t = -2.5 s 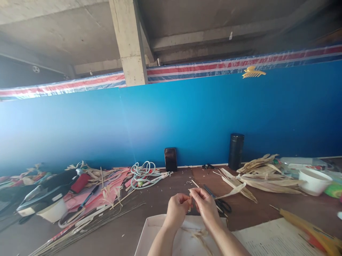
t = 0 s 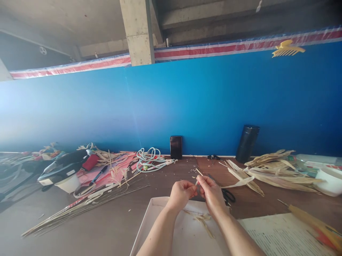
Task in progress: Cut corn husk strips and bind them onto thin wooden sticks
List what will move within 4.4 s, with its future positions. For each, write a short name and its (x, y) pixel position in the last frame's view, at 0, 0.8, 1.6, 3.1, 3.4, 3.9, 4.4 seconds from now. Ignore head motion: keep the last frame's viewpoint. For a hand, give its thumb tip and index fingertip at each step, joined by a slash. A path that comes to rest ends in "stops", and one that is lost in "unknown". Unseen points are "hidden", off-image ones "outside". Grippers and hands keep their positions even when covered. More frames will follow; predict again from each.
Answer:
right hand: (199, 176)/(198, 183) (198, 177)/(193, 176) (196, 178)/(198, 186) (198, 177)/(193, 176) (197, 179)/(193, 180) (195, 179)/(195, 184) (198, 177)/(196, 180)

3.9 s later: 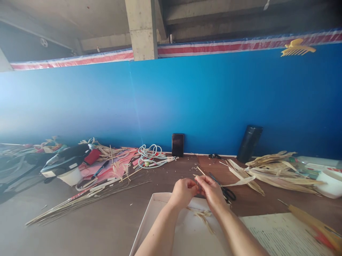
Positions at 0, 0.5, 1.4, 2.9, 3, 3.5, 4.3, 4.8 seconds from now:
small corn husk strip: (197, 183) (199, 183) (200, 182) (198, 183) (198, 183) (195, 175) (196, 178) (198, 179)
right hand: (197, 176)/(197, 182) (200, 174)/(198, 178) (202, 173)/(199, 175) (198, 174)/(197, 177) (198, 174)/(197, 178) (205, 171)/(198, 170) (204, 172)/(197, 171) (201, 174)/(198, 175)

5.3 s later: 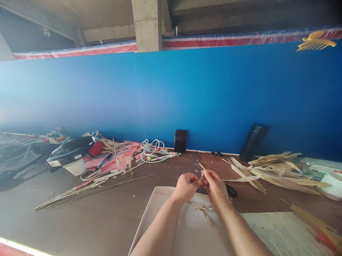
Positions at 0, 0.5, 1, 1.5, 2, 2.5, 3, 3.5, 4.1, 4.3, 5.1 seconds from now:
thin wooden stick: (203, 168) (204, 168) (204, 168) (204, 168) (203, 166) (208, 172) (210, 176) (208, 174) (212, 152) (205, 154) (203, 155)
small corn husk strip: (202, 177) (201, 178) (200, 176) (198, 175) (194, 171) (187, 177) (186, 179) stops
left hand: (199, 182)/(200, 186) (200, 182)/(200, 186) (200, 176)/(198, 179) (199, 178)/(198, 182) (193, 174)/(193, 177) (183, 180)/(184, 181) (182, 174)/(183, 175) (188, 173)/(190, 172) (198, 202)/(201, 205) stops
right hand: (205, 170)/(202, 172) (203, 171)/(201, 175) (201, 172)/(200, 176) (200, 172)/(200, 176) (209, 168)/(204, 166) (219, 165)/(214, 162) (223, 171)/(221, 171) (218, 181)/(216, 183) (218, 169)/(218, 165) (215, 170)/(215, 167) (213, 170)/(211, 166)

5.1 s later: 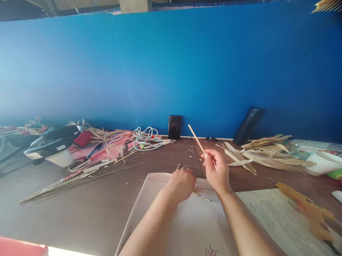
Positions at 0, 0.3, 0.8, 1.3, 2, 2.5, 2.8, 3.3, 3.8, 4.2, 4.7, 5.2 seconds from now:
thin wooden stick: (197, 140) (196, 141) (210, 135) (183, 150) (185, 147) (182, 150) (181, 152) (182, 151) (197, 142) (183, 152) (203, 144) (182, 152)
small corn husk strip: (196, 191) (197, 190) (190, 155) (190, 153) (193, 152) (195, 153) (193, 159) (190, 160) (188, 152) (189, 159) (191, 155) (191, 156)
left hand: (189, 186)/(193, 189) (191, 185)/(193, 187) (189, 165)/(187, 165) (190, 162)/(187, 164) (191, 159)/(191, 162) (190, 160)/(191, 162) (187, 163)/(188, 166) (187, 164)/(189, 165) (185, 161)/(187, 161) (186, 162)/(188, 164) stops
right hand: (206, 155)/(205, 151) (205, 155)/(204, 152) (213, 151)/(209, 148) (196, 160)/(190, 155) (195, 159)/(190, 156) (194, 160)/(189, 154) (191, 162)/(186, 157) (196, 161)/(190, 155) (201, 155)/(200, 147) (192, 161)/(187, 156) (206, 155)/(205, 149) (192, 161)/(188, 156)

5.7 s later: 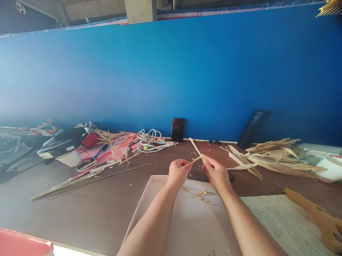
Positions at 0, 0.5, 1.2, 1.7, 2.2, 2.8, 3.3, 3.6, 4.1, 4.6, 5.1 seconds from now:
thin wooden stick: (197, 149) (183, 154) (200, 149) (204, 148) (212, 146) (196, 152) (233, 195) stops
small corn husk strip: (196, 159) (194, 157) (196, 159) (197, 161) (204, 161) (195, 158) (196, 160) (195, 160) (194, 158) (193, 158) (200, 159)
black-handled scissors: (230, 176) (230, 176) (230, 176) (230, 176) (230, 176) (230, 176) (218, 171) (215, 165) (218, 156) (222, 156) (213, 162)
left hand: (190, 165)/(192, 166) (190, 164)/(191, 166) (189, 166)/(191, 167) (191, 167)/(192, 170) (198, 169)/(196, 163) (192, 162)/(192, 164) (191, 164)/(192, 166) (191, 164)/(192, 166) (191, 161)/(191, 164) (190, 161)/(190, 163) (196, 162)/(196, 165)
right hand: (205, 159)/(202, 155) (195, 165)/(192, 157) (206, 158)/(205, 154) (201, 161)/(202, 151) (205, 158)/(206, 152) (204, 159)/(202, 158) (221, 174)/(224, 174) (218, 170)/(220, 166) (221, 158)/(217, 153) (237, 152)/(221, 151) (229, 155)/(209, 154)

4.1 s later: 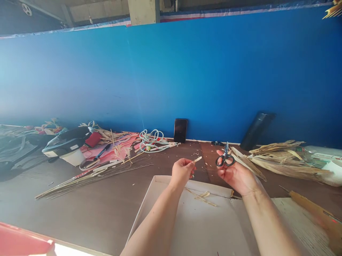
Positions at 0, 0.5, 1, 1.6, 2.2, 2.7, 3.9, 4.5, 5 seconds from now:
small corn husk strip: (197, 159) (197, 159) (204, 160) (191, 155) (206, 162) (197, 159) (185, 154) stops
black-handled scissors: (226, 157) (230, 158) (222, 163) (211, 157) (202, 165) (214, 157) (199, 167) (193, 172) (195, 171)
left hand: (195, 162)/(194, 165) (193, 161)/(193, 164) (201, 163)/(200, 166) (190, 158)/(190, 161) (203, 163)/(201, 169) (195, 160)/(193, 163) (188, 155)/(187, 157) (185, 154)/(184, 154) (187, 154)/(185, 155)
right hand: (226, 159)/(221, 154) (242, 154)/(225, 152) (234, 157)/(214, 155) (207, 163)/(216, 148) (203, 171)/(208, 151) (209, 160)/(210, 150) (199, 166)/(194, 163) (197, 172)/(191, 168) (197, 173)/(190, 169)

